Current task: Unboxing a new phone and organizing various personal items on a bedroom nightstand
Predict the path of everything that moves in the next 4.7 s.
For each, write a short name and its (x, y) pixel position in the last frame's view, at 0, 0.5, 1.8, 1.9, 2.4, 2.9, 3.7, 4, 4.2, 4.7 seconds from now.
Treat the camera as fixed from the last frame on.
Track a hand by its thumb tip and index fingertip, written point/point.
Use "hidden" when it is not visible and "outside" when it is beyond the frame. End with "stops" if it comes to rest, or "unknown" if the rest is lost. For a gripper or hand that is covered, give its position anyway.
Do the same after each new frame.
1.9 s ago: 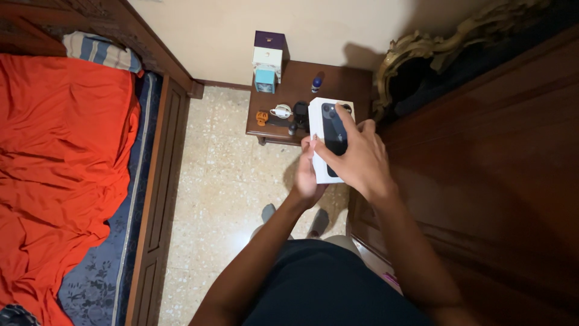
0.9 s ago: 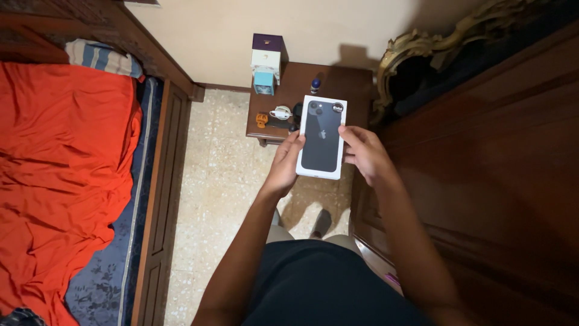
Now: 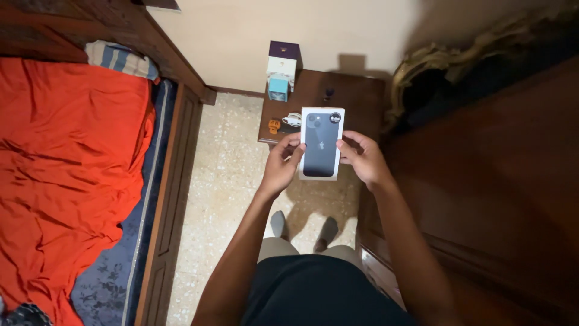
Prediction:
white iPhone box: (321, 143) (293, 118) (276, 94) stops
left hand: (303, 145)/(303, 134) (279, 118)/(277, 107) (264, 98)/(268, 87) (265, 98)/(267, 87) (266, 92)/(268, 84) (265, 97)/(267, 88) stops
right hand: (334, 141)/(337, 133) (306, 121)/(311, 107) (286, 100)/(284, 90) (285, 100)/(284, 90) (283, 94)/(284, 85) (284, 97)/(285, 89) (282, 95)/(284, 87) (282, 95)/(284, 88) stops

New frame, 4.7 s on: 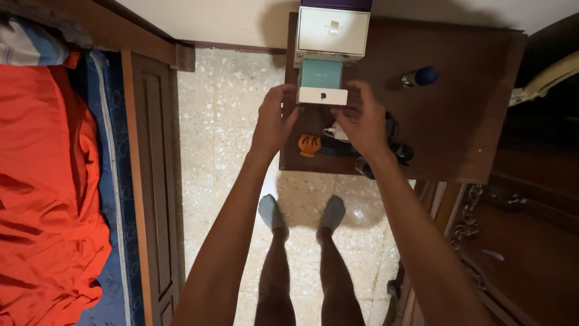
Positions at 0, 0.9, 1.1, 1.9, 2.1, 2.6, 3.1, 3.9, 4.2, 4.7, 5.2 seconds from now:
blue-capped deodorant bottle: (421, 77) (421, 77) (421, 77) (420, 75) (420, 77) (421, 74) (418, 72) (407, 54) (388, 38) (369, 27) (367, 28)
left hand: (298, 106)/(292, 85) (328, 175)/(335, 165) (370, 163)/(380, 154) (414, 87)/(411, 70) (416, 89)/(415, 68) (415, 87)/(418, 63) (406, 88)/(407, 67) (395, 54)/(402, 29) (357, 22)/outside (347, 2)/outside (350, 14)/outside
right hand: (333, 108)/(347, 85) (426, 163)/(422, 143) (446, 165)/(449, 146) (426, 82)/(427, 57) (423, 89)/(423, 64) (427, 87)/(424, 59) (412, 86)/(418, 63) (401, 68)/(414, 39) (383, 52)/(397, 27) (359, 38)/(370, 19) (359, 39)/(369, 17)

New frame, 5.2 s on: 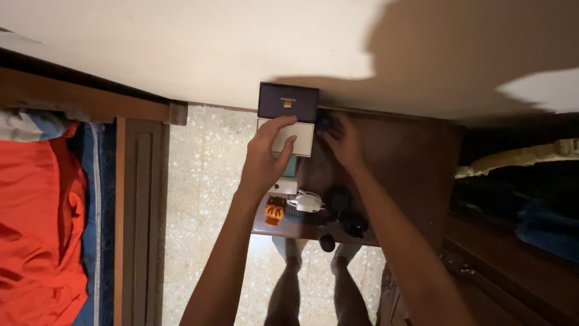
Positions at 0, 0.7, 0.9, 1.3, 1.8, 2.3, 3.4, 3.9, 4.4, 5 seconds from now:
black-capped deodorant bottle: (327, 241) (327, 241) (327, 241) (327, 241) (327, 241) (327, 241) (325, 241) (330, 240) (359, 231) (353, 156)
left hand: (292, 137)/(294, 119) (295, 137)/(297, 121) (295, 137)/(297, 121) (294, 135)/(297, 119) (295, 134)/(298, 118) (288, 194)/(294, 186) (323, 252)/(319, 237) (323, 248)/(325, 237) (331, 252)/(338, 240) (312, 160)/(317, 142)
right hand: (317, 131)/(326, 114) (315, 130)/(324, 116) (317, 128)/(324, 112) (319, 130)/(322, 114) (319, 130)/(326, 109) (355, 179)/(360, 161) (327, 247)/(337, 231) (328, 242)/(336, 228) (356, 239)/(369, 220) (350, 167)/(361, 147)

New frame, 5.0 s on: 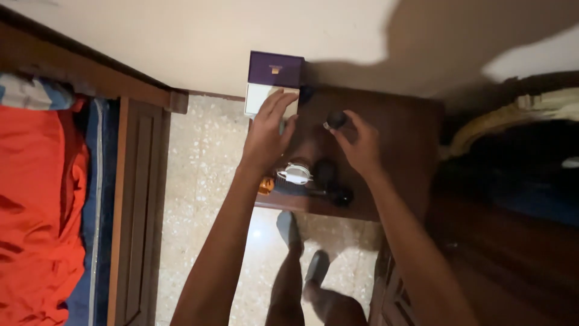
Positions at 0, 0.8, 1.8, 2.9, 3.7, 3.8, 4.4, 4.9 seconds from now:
black-capped deodorant bottle: (335, 120) (322, 100) (316, 95) stops
left hand: (294, 116)/(297, 96) (293, 92)/(298, 71) (290, 91)/(296, 72) (292, 94)/(298, 75) (292, 96)/(300, 77) (293, 97)/(300, 77) (291, 113)/(297, 94) (294, 221)/(296, 199)
right hand: (333, 131)/(342, 112) (322, 105)/(330, 89) (308, 96)/(307, 81) (316, 97)/(318, 80) (316, 97)/(319, 82) (316, 98)/(319, 82) (331, 116)/(345, 94) (360, 212)/(369, 188)

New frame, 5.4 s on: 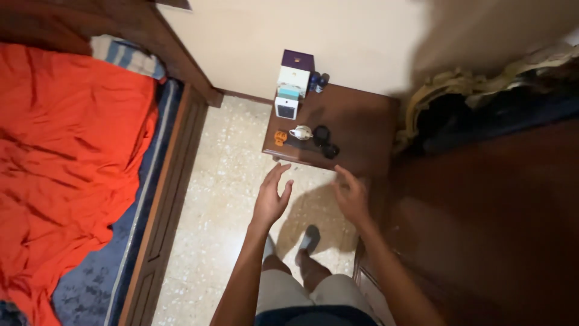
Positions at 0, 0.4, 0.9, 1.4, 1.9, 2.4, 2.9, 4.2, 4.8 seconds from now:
black hair claw clip: (330, 150) (330, 150) (330, 150) (330, 150) (330, 150) (332, 148) (333, 132) (313, 94) (313, 95)
left hand: (291, 182)/(290, 165) (261, 227)/(263, 207) (275, 246)/(278, 231) (317, 207)/(319, 196) (324, 162)/(323, 155) (331, 151)/(329, 148) (330, 137)/(325, 126) (316, 117)/(314, 100) (314, 116)/(314, 99)
right hand: (333, 183)/(337, 167) (313, 223)/(318, 206) (324, 253)/(330, 237) (344, 214)/(346, 204) (341, 166)/(344, 163) (332, 152)/(338, 151) (333, 141)/(339, 131) (317, 95)/(319, 88) (317, 98)/(321, 93)

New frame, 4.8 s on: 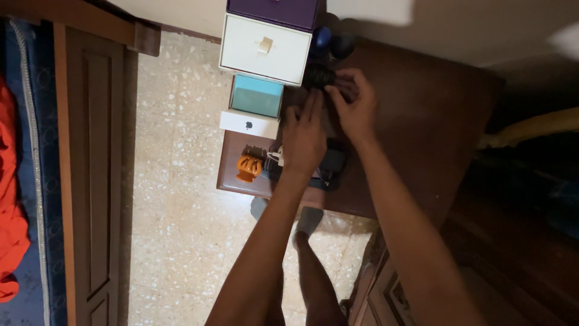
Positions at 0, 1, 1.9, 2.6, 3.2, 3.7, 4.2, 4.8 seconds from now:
orange hair claw clip: (250, 167) (250, 167) (250, 167) (250, 170) (310, 169) (325, 120) (312, 103) (309, 104)
left hand: (318, 126)/(319, 93) (328, 138)/(328, 110) (223, 204)/(223, 192) (238, 186)/(234, 169) (293, 187)/(292, 159) (317, 150)/(311, 123) (312, 134)/(296, 106) (314, 134)/(303, 112)
right hand: (328, 86)/(336, 73) (336, 99)/(348, 85) (264, 197)/(268, 189) (256, 172)/(266, 161) (313, 177)/(324, 157) (329, 128)/(335, 110) (321, 113)/(321, 94) (316, 115)/(318, 97)

